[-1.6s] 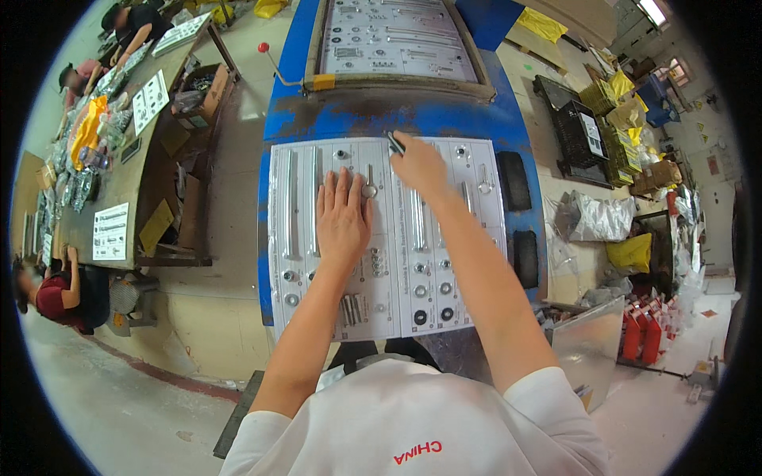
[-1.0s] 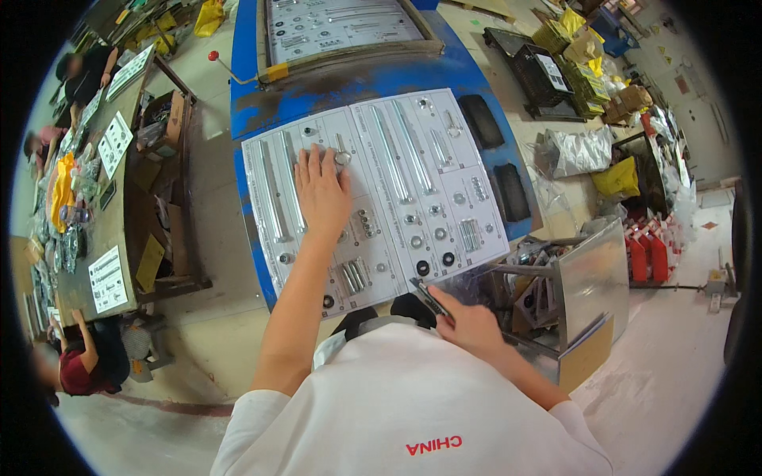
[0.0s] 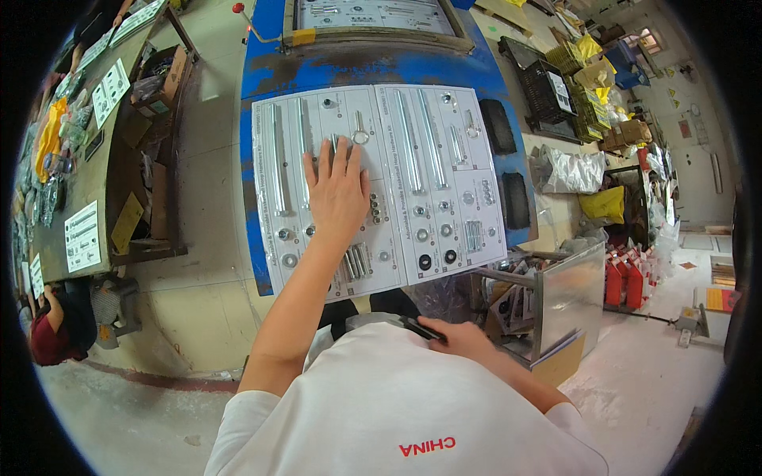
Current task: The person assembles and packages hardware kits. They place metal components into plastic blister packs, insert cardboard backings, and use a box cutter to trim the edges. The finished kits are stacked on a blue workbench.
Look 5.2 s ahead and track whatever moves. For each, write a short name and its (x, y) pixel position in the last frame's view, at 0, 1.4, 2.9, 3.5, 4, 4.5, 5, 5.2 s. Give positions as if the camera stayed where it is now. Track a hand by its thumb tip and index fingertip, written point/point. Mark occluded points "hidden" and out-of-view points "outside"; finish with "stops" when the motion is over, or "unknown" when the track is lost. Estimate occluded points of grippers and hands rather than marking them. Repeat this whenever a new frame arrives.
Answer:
black box cutter: (421, 330) (423, 57) (493, 253) (529, 288) (584, 342) (585, 334) stops
cardboard-backed hardware kit card: (326, 193) (320, 197) (442, 174) (513, 204) (562, 309) (552, 355) stops
cardboard-backed hardware kit card: (441, 182) (441, 182) (482, 168) (528, 212) hidden hidden hidden hidden
left hand: (359, 173)/(355, 147) (276, 197)/(259, 178) (428, 62)/(417, 58) (508, 84)/(497, 90) (562, 258)/(554, 260) (537, 372)/(525, 379) (540, 365)/(533, 369) (539, 365)/(532, 371)
right hand: (433, 329)/(426, 302) (423, 74)/(432, 73) (480, 251)/(471, 259) (525, 289)/(520, 293) (579, 341)/(575, 347) (582, 338)/(581, 341) stops

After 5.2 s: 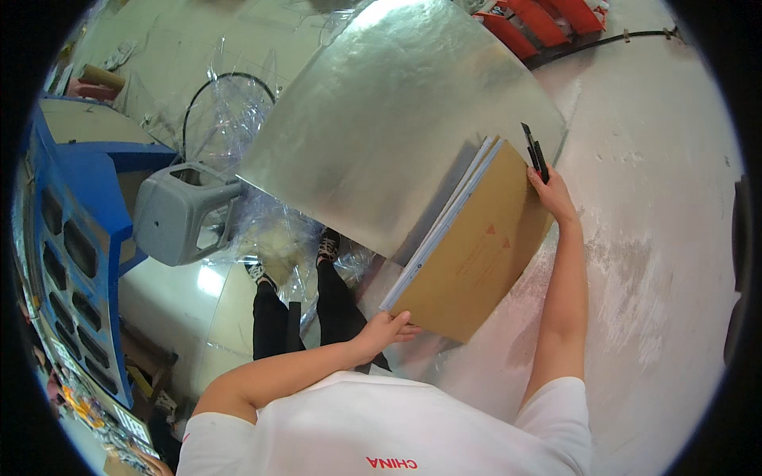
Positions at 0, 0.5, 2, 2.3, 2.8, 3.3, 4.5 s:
black box cutter: (536, 155) (535, 146) (507, 198) (503, 200) (510, 199) (575, 250) (606, 305)
cardboard-backed hardware kit card: (476, 248) (476, 240) (393, 178) (386, 181) (395, 179) (426, 241) (429, 351)
cardboard-backed hardware kit card: hidden hidden hidden hidden hidden (395, 241) (394, 286)
left hand: (408, 312)/(416, 315) (414, 302)/(423, 315) (298, 158)/(292, 136) (294, 153)/(288, 129) (293, 151)/(288, 135) (262, 215)/(249, 187) (233, 242)/(221, 218)
right hand: (528, 170)/(534, 174) (528, 160)/(535, 173) (491, 203)/(488, 218) (488, 202)/(482, 218) (495, 202)/(491, 217) (552, 249)/(545, 250) (582, 303)/(576, 292)

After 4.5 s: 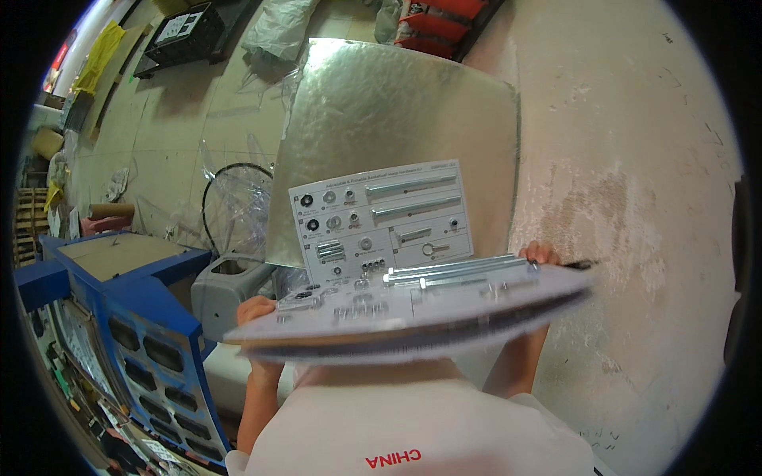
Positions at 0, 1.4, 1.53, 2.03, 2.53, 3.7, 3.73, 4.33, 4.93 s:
black box cutter: (577, 264) (488, 202) (486, 200) (484, 200) (485, 204) (527, 201) (526, 200) (524, 215) (524, 208)
cardboard-backed hardware kit card: (411, 347) (388, 230) (386, 233) (383, 235) (385, 235) (390, 236) (389, 239) (386, 245) (393, 234)
cardboard-backed hardware kit card: (411, 303) hidden hidden hidden hidden hidden hidden (385, 233) (392, 215)
cardboard-backed hardware kit card: (381, 224) hidden hidden hidden hidden (385, 206) (384, 203) (379, 204) (381, 195)
left hand: (281, 319)/(270, 309) (305, 235)/(292, 217) (303, 241)/(289, 225) (308, 247)/(287, 230) (308, 241)/(287, 231) (299, 247)/(266, 213) (298, 246)/(260, 209) (240, 243)/(237, 205) (252, 224)/(234, 186)
right hand: (552, 271)/(544, 263) (473, 205)/(472, 211) (472, 205)/(471, 210) (469, 205)/(470, 215) (470, 207)/(472, 219) (497, 219)/(496, 195) (496, 222)/(496, 195) (492, 250)/(487, 205) (490, 242)/(488, 194)

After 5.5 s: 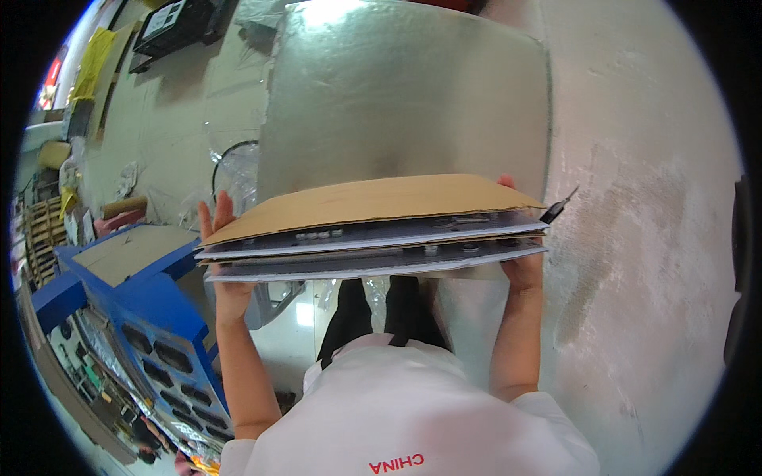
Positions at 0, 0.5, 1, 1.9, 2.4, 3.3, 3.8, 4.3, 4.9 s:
black box cutter: (555, 211) (550, 212) (548, 203) (543, 211) (546, 213) (549, 192) (528, 240) (513, 294) (534, 308)
cardboard-backed hardware kit card: (379, 267) (388, 266) (402, 247) (419, 268) (417, 266) (398, 249) (420, 203) (507, 192) (514, 192)
cardboard-backed hardware kit card: (376, 240) (387, 243) (402, 222) (413, 228) (414, 231) (397, 228) hidden hidden hidden
cardboard-backed hardware kit card: (375, 201) (384, 204) (394, 191) (399, 186) (399, 188) (389, 194) hidden hidden hidden
left hand: (232, 265)/(204, 200) (239, 234)/(224, 192) (231, 224)/(234, 198) (219, 228)/(213, 187) (257, 227)/(218, 183) (243, 226)/(227, 204) (335, 154)/(320, 125) (527, 127)/(525, 102) (466, 192)/(445, 160)
right hand: (522, 209)/(505, 183) (509, 207)/(499, 184) (496, 216)/(513, 212) (514, 206)/(520, 221) (529, 196)/(520, 220) (506, 197)/(510, 190) (499, 247)/(508, 255) (493, 282)/(490, 293) (512, 301)/(514, 306)

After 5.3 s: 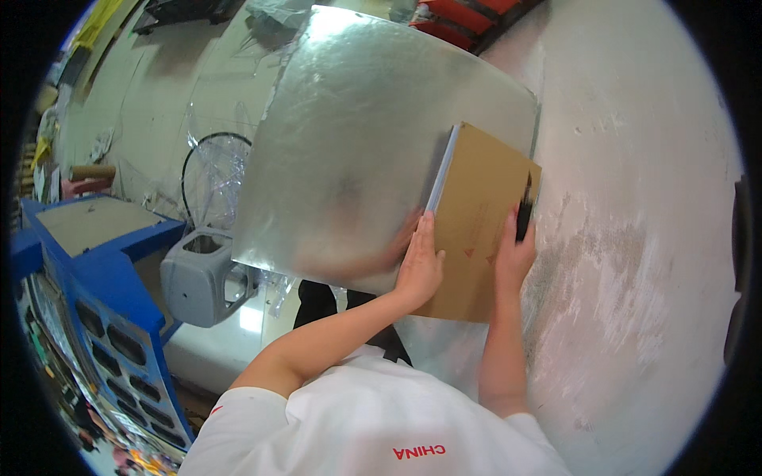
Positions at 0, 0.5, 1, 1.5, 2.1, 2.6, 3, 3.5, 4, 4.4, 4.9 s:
black box cutter: (524, 212) (517, 144) (529, 139) (551, 129) (524, 131) (521, 124) (529, 129) (560, 136) (521, 136) stops
cardboard-backed hardware kit card: (476, 226) (472, 229) (481, 235) (511, 214) (465, 191) (457, 188) (462, 197) (497, 208) (471, 207) (462, 218) (477, 213)
left hand: (438, 253)/(426, 214) (441, 253)/(428, 213) (455, 260)/(449, 217) (495, 293)/(501, 248) (440, 259)/(442, 219) (436, 255)/(437, 218) (452, 265)/(460, 223) (478, 288)/(496, 249) (439, 252)/(430, 212) (420, 272)/(407, 251) (422, 295)/(420, 306)
right hand: (512, 216)/(517, 212) (511, 150)/(519, 151) (522, 143)/(529, 149) (544, 146)/(540, 153) (515, 140)/(517, 146) (513, 141)/(512, 144) (518, 140)/(517, 142) (542, 142)/(540, 146) (509, 137)/(520, 150) (508, 134)/(518, 145) (510, 131)/(518, 143)

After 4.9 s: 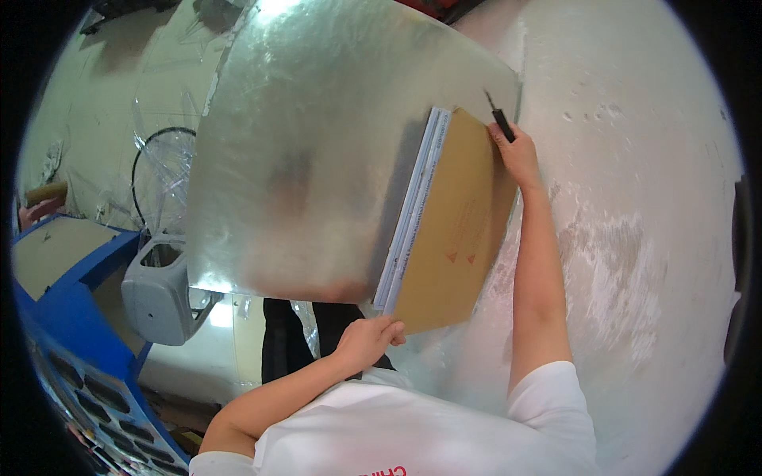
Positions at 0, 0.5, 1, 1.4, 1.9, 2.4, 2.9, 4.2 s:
black box cutter: (501, 121) (489, 317) (459, 326) (452, 338) (350, 308) (405, 336) (431, 347) (492, 142)
cardboard-backed hardware kit card: (455, 223) (397, 256) (446, 229) (434, 235) (262, 224) (258, 233) (257, 241) (257, 241)
cardboard-backed hardware kit card: hidden hidden hidden hidden (458, 247) (458, 247) (457, 249) (439, 243)
left hand: (400, 325)/(399, 333) (341, 171)/(343, 130) (495, 146)/(487, 129) (484, 146)/(470, 136) (196, 113)/(188, 110) (297, 221)/(297, 183) (485, 138)/(479, 124) (417, 332)/(427, 333)
right hand: (491, 122)/(499, 134) (475, 319)/(466, 327) (453, 325)/(440, 322) (446, 333)/(437, 326) (337, 320)/(330, 320) (391, 339)/(379, 341) (424, 337)/(419, 337) (486, 150)/(490, 153)

